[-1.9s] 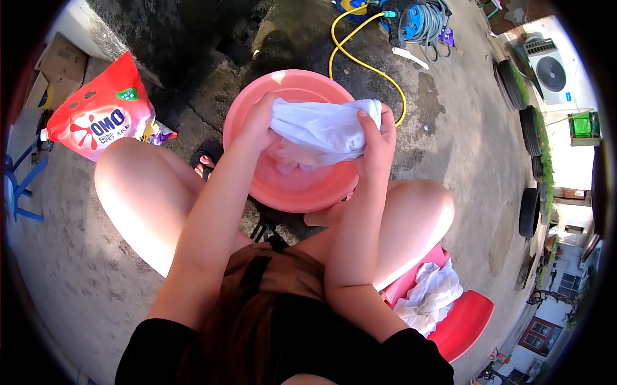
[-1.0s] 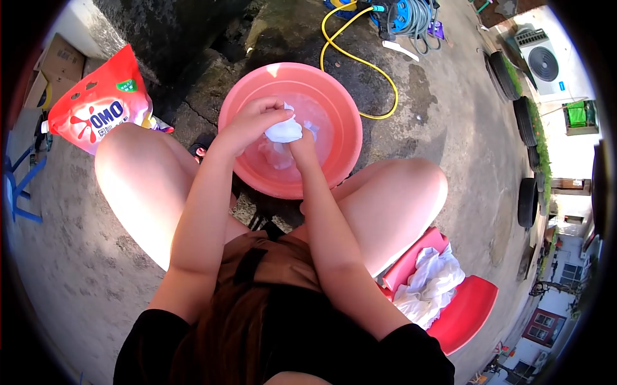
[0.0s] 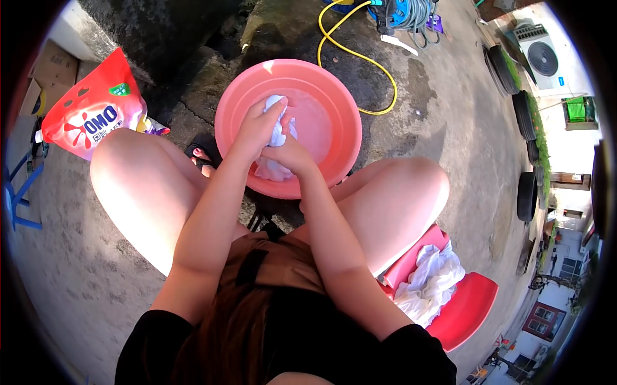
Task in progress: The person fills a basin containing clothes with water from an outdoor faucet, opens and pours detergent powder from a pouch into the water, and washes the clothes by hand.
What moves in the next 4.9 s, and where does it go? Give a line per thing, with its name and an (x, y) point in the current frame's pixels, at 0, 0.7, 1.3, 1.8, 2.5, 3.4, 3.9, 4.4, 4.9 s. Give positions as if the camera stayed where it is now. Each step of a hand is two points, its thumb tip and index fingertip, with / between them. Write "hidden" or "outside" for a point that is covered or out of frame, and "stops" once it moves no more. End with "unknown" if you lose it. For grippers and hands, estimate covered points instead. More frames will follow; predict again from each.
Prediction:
wet white garment: (277, 135) (281, 138) (273, 130) (317, 136) (273, 116) (285, 120) (285, 112) (282, 121) (280, 129)
left hand: (284, 99)/(292, 106) (276, 95)/(271, 121) (264, 89)/(276, 106) (293, 150)/(292, 132) (254, 90)/(267, 85) (273, 103)/(275, 96) (228, 84)/(233, 86) (228, 92)/(234, 99) (260, 108)/(261, 113)
right hand: (257, 151)/(256, 133) (253, 143)/(257, 141) (267, 131)/(270, 138) (341, 97)/(343, 123) (299, 131)/(314, 136) (322, 109)/(316, 111) (372, 105)/(363, 103) (363, 106)/(357, 100) (335, 112)/(333, 106)

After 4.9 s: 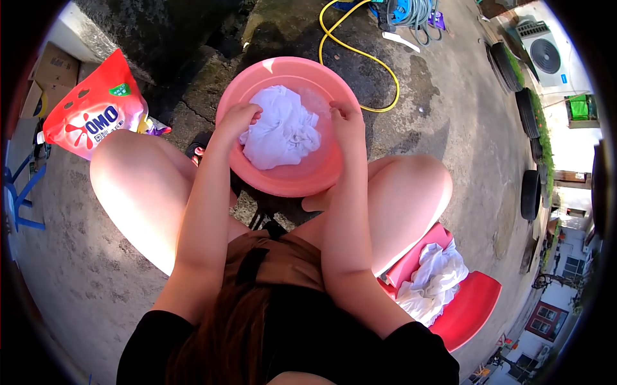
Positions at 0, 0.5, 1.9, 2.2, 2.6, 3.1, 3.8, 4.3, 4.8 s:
wet white garment: (281, 127) (281, 127) (278, 125) (279, 132) (277, 136) (319, 118) (290, 133) (285, 118) (305, 117)
left hand: (260, 105)/(261, 111) (263, 109)/(266, 116) (271, 170)/(267, 158) (291, 176)/(293, 176) (273, 142)/(277, 150) (262, 125)/(273, 132) (273, 103)/(279, 109) (246, 79)/(259, 82) (259, 106)/(276, 116)
right hand: (335, 109)/(333, 103) (322, 112)/(320, 107) (276, 165)/(279, 164) (289, 150)/(300, 149) (305, 137)/(300, 137) (377, 97)/(362, 82) (283, 153)/(301, 135) (307, 123)/(304, 122) (356, 101)/(339, 90)

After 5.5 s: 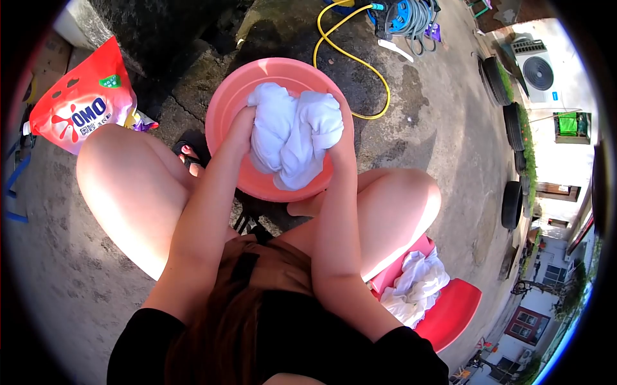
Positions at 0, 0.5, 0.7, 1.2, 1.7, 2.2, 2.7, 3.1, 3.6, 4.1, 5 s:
wet white garment: (293, 132) (290, 141) (301, 140) (308, 137) (300, 125) (302, 138) (280, 128) (272, 126) (263, 128) (276, 117) (277, 131)
left hand: (266, 106)/(277, 103) (288, 108)/(292, 108) (282, 103)/(292, 107) (273, 112)/(291, 113) (285, 123)/(293, 105) (292, 143)/(304, 130) (260, 123)/(263, 106) (252, 111)/(253, 102) (266, 117)/(262, 103) (273, 98)/(269, 91) (296, 150)/(294, 138)
right hand: (319, 113)/(329, 92) (303, 112)/(295, 105) (331, 113)/(321, 109) (310, 116)/(313, 114) (298, 117)/(303, 111) (304, 120)/(302, 110) (302, 126)/(298, 126) (295, 134)/(296, 121) (287, 148)/(292, 124) (298, 124)/(300, 112) (307, 124)/(312, 125)

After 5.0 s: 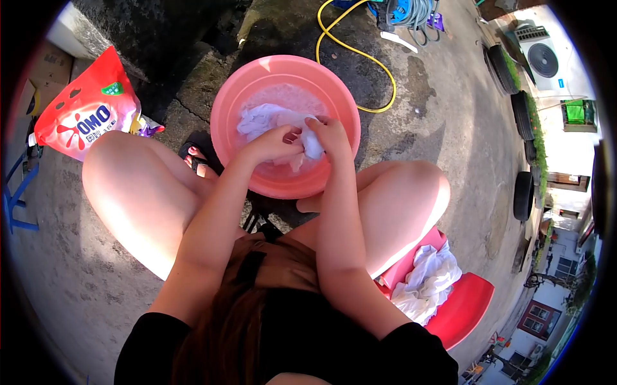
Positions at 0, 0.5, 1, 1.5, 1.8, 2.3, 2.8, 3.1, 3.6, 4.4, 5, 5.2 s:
left hand: (301, 146)/(299, 134) (276, 112)/(281, 115) (291, 126)/(284, 123) (300, 127)/(299, 118) (283, 119)/(279, 113) (282, 109)/(288, 101) (286, 127)/(284, 104) (266, 104)/(275, 93) (266, 104)/(281, 94) (278, 127)/(276, 112) (262, 102)/(279, 101) (264, 104)/(280, 103)
right hand: (310, 120)/(317, 120) (309, 124)/(312, 112) (311, 107)/(312, 115) (300, 107)/(300, 114) (309, 111)/(302, 107) (293, 124)/(292, 123) (327, 98)/(318, 103) (315, 104)/(311, 103) (298, 117)/(296, 118) (332, 100)/(324, 110) (297, 116)/(294, 117) (287, 122)/(285, 121)

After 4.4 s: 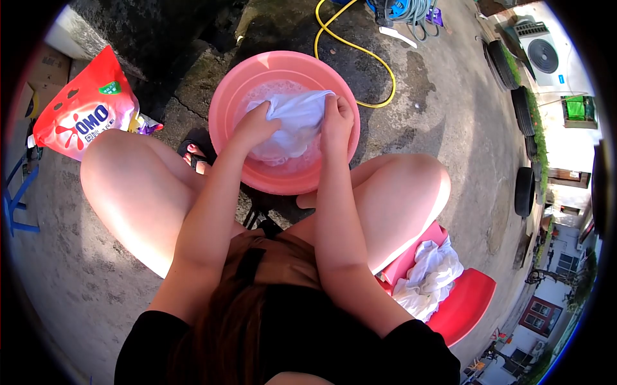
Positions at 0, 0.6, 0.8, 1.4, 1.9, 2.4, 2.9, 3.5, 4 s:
wet white garment: (290, 120) (270, 121) (272, 122) (283, 130) (276, 125) (278, 124) (291, 116) (279, 124) (280, 127)
left hand: (276, 122)/(274, 108) (260, 97)/(276, 97) (262, 100)/(278, 98) (289, 118)/(295, 122) (277, 100)/(282, 98) (275, 96)/(276, 92) (238, 89)/(238, 93) (246, 90)/(251, 96) (277, 92)/(286, 88)
right hand: (330, 95)/(322, 104) (295, 110)/(292, 112) (285, 117)/(283, 116) (320, 94)/(316, 96) (290, 108)/(287, 118) (312, 99)/(310, 106) (398, 108)/(394, 109) (342, 100)/(345, 90) (285, 124)/(282, 119)

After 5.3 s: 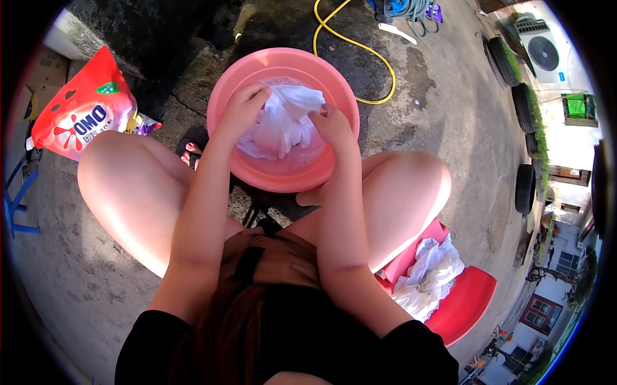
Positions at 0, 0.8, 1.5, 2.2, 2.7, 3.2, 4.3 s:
wet white garment: (281, 119) (269, 112) (277, 121) (275, 119) (287, 117) (273, 123) (277, 127)
left hand: (268, 92)/(271, 98) (240, 74)/(244, 82) (262, 98)/(271, 98) (258, 87)/(266, 90) (276, 122)/(278, 107) (263, 98)/(269, 105) (271, 97)/(277, 100)
right hand: (313, 113)/(319, 106) (319, 100)/(311, 104) (315, 98)/(308, 103) (313, 97)/(307, 105) (318, 90)/(313, 92) (298, 117)/(300, 115) (300, 105)/(307, 99)

